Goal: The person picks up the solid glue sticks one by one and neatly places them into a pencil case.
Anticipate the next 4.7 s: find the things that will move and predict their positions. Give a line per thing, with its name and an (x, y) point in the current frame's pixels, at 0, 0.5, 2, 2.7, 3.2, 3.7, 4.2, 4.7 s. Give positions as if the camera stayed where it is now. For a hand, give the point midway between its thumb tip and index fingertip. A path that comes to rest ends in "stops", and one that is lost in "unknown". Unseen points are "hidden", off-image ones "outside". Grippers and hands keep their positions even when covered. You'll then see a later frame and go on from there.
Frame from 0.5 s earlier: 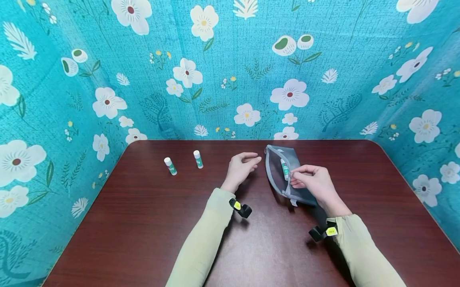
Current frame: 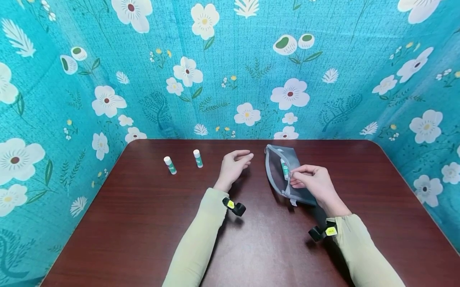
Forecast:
left hand: (255, 153) (246, 149) (211, 140) (196, 137) (193, 139) (196, 146) (199, 154) (201, 158)

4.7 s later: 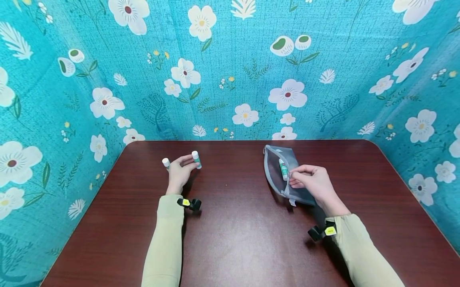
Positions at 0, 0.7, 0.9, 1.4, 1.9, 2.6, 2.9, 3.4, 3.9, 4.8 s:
white and green glue stick: (196, 159) (200, 160) (200, 161) (200, 160) (200, 158) (206, 156) (210, 156) (225, 155) (234, 156) (249, 160)
left hand: (199, 159) (204, 161) (204, 160) (204, 160) (204, 158) (210, 156) (215, 155) (230, 155) (238, 156) (253, 160)

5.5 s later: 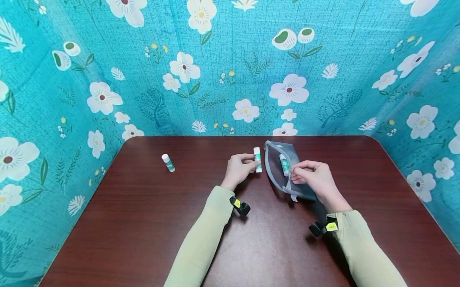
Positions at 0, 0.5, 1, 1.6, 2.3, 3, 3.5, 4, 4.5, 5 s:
white and green glue stick: (257, 159) (265, 160) (269, 161) (273, 163) (279, 165) stops
left hand: (262, 159) (268, 159) (273, 161) (277, 162) (274, 158) (266, 156) (256, 153) (246, 152) (231, 149) (211, 143)

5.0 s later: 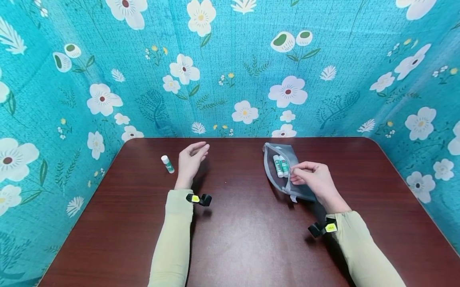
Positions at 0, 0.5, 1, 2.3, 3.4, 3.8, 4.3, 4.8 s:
white and green glue stick: (167, 164) (167, 164) (167, 164) (168, 164) (169, 160) (173, 159) (177, 157) (187, 157)
left hand: (210, 144) (185, 135) (167, 138) (171, 162) (172, 161) (176, 159) (181, 158) (191, 157)

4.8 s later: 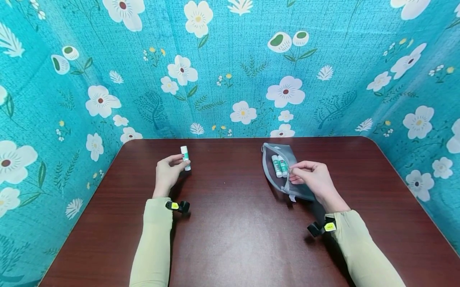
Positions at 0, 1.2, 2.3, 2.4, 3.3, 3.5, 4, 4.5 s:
white and green glue stick: (185, 158) (212, 157) (239, 156) (241, 156) (259, 159) (262, 160) (266, 163) (272, 167)
left hand: (190, 158) (216, 157) (243, 156) (245, 156) (263, 160) (266, 160) (270, 163) (272, 163)

